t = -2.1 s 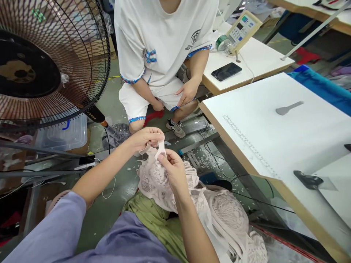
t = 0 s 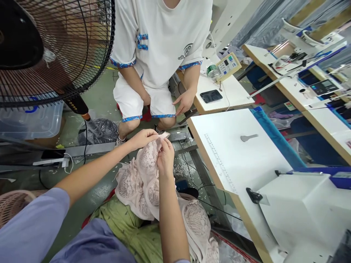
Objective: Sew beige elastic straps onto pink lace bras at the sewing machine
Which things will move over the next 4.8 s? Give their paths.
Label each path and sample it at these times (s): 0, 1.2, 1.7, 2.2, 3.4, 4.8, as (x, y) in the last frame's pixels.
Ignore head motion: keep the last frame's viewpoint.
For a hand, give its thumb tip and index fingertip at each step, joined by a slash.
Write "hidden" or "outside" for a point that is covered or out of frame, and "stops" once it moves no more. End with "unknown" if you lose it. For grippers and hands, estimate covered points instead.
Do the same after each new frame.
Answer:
pink lace bra: (151, 167) (151, 169) (152, 169) (151, 171) (150, 172) (161, 195)
left hand: (161, 138)/(159, 140) (166, 137)/(164, 138) (167, 138)/(164, 139) (167, 138)/(164, 140) (163, 140)/(160, 141) (167, 174)/(164, 175)
right hand: (162, 138)/(162, 138) (166, 140)/(167, 144) (165, 140)/(167, 145) (170, 139)/(168, 143) (164, 142)/(164, 146) (172, 184)/(175, 184)

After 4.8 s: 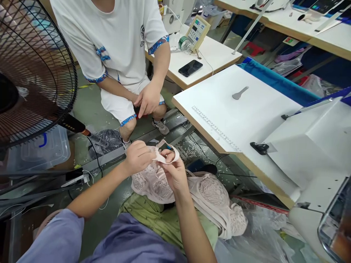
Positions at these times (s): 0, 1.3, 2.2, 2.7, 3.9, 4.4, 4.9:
pink lace bra: (156, 175) (158, 183) (159, 182) (160, 172) (158, 170) (159, 169) (161, 171)
left hand: (156, 156)/(155, 158) (165, 168)/(164, 171) (168, 163)/(163, 168) (172, 143)/(169, 148) (171, 139)/(167, 139) (171, 139)/(167, 139) (172, 142)/(168, 143)
right hand: (162, 163)/(167, 163) (168, 156)/(169, 157) (171, 153)/(172, 156) (170, 146)/(170, 145) (169, 146)/(171, 147) (169, 147)/(171, 147) (171, 150)/(171, 153)

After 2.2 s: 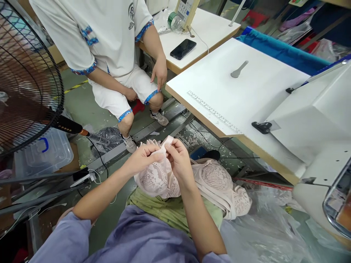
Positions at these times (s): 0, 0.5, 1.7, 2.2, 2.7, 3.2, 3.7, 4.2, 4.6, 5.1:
pink lace bra: (156, 174) (159, 163) (157, 161) (157, 161) (159, 162) (161, 169) (162, 170) (161, 171) (161, 173) (195, 199)
left hand: (164, 154)/(160, 159) (168, 134)/(166, 139) (166, 129)/(163, 130) (166, 129)/(164, 130) (167, 133)/(163, 134) (167, 142)/(164, 143) (167, 144)/(165, 145) (168, 146)/(165, 147) (167, 146)/(165, 147) (195, 190)/(191, 185)
right hand: (166, 144)/(168, 146) (167, 137)/(167, 136) (165, 137)/(168, 138) (165, 137)/(168, 138) (167, 141)/(167, 143) (168, 151)/(167, 152) (170, 152)/(169, 155) (168, 154)/(169, 155) (167, 154)/(169, 156) (228, 209)/(213, 198)

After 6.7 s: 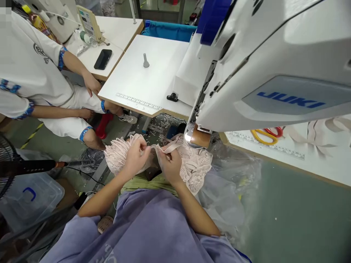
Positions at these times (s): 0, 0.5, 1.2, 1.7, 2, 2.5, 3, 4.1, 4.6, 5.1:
pink lace bra: (156, 157) (160, 154) (182, 153) (186, 169) (170, 163) (178, 159) (177, 161) (183, 160) (160, 160) (183, 168)
red and yellow scissors: (265, 134) (265, 134) (265, 134) (233, 150) (215, 160) (185, 174) (188, 177) (213, 180) (239, 165) (282, 141)
left hand: (153, 149)/(151, 148) (140, 138)/(141, 145) (162, 152)/(163, 157) (168, 164)/(166, 171) (159, 158)/(162, 163) (163, 153)/(165, 159) (163, 153)/(162, 161) (160, 149)/(162, 148) (160, 160)/(162, 158) (195, 171)/(186, 171)
right hand: (161, 151)/(161, 151) (161, 170)/(160, 164) (165, 155)/(161, 153) unknown

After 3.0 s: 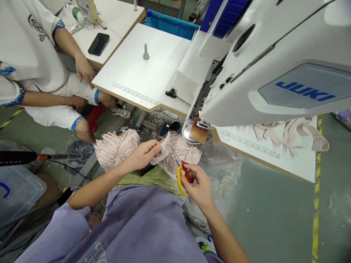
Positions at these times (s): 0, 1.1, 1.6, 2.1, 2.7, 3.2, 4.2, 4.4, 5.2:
pink lace bra: (174, 155) (180, 154) (156, 154) (180, 161) (207, 156) (204, 141) stops
red and yellow scissors: (182, 172) (208, 173) (238, 157) (292, 129) stops
left hand: (161, 146)/(160, 155) (158, 143)/(159, 142) (156, 154)/(158, 152) (191, 164)/(182, 165) (196, 144)/(197, 139) (195, 133)/(196, 131) (191, 131)/(187, 132) (189, 132)/(187, 131) (194, 136)/(194, 136)
right hand: (181, 175)/(182, 166) (204, 171)/(204, 164) unknown

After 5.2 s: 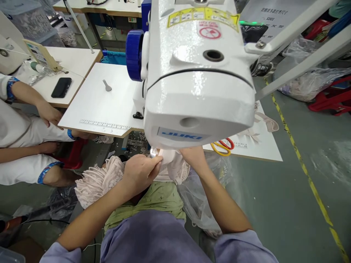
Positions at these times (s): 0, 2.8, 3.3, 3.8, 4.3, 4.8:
pink lace bra: (172, 163) hidden hidden (144, 205) (158, 200) (156, 196)

